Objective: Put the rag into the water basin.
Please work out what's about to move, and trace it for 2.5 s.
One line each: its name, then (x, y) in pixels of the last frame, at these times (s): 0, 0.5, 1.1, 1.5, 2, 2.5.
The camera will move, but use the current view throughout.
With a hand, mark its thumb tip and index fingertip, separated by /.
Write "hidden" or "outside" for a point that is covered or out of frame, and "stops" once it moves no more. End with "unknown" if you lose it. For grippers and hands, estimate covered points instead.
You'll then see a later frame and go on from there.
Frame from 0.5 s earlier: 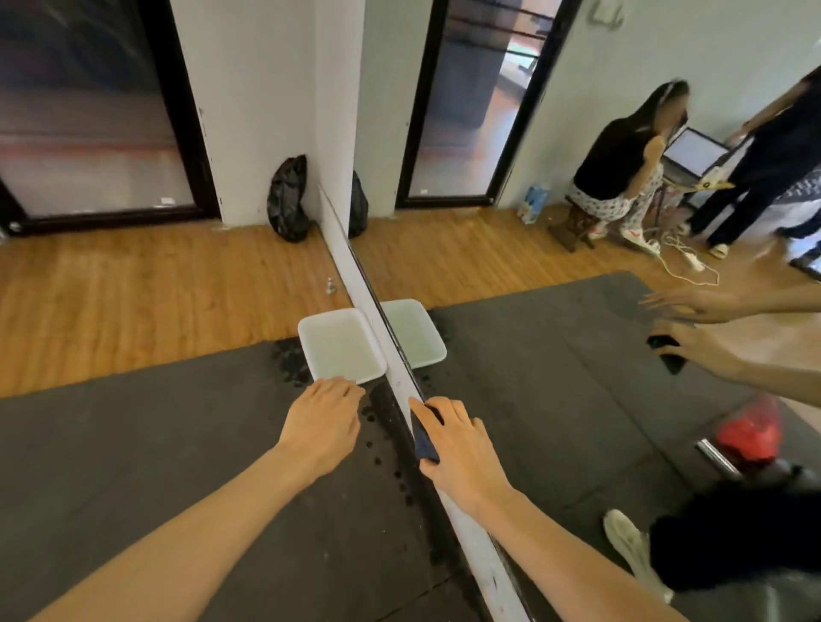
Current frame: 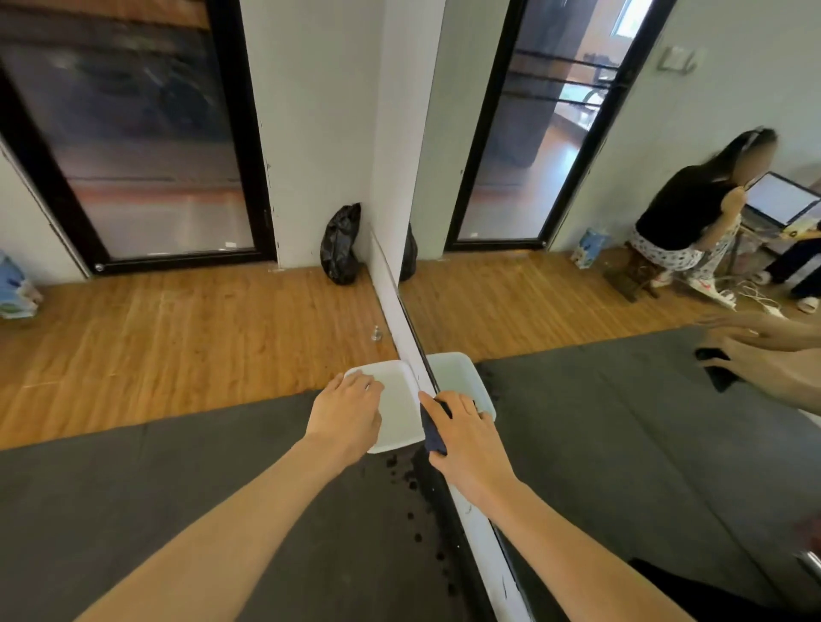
dark navy rag: (434, 427) (419, 317) (371, 274) (362, 285) (354, 322) (351, 357)
left hand: (374, 395)/(383, 367) (382, 296)/(387, 280) (355, 258)/(359, 261) (368, 280)/(369, 288) (347, 319)/(350, 323) (335, 348)/(338, 352)
right hand: (423, 436)/(421, 385) (414, 325)/(410, 291) (364, 278)/(377, 250) (349, 291)/(372, 263) (350, 317)/(360, 319) (365, 362)/(364, 356)

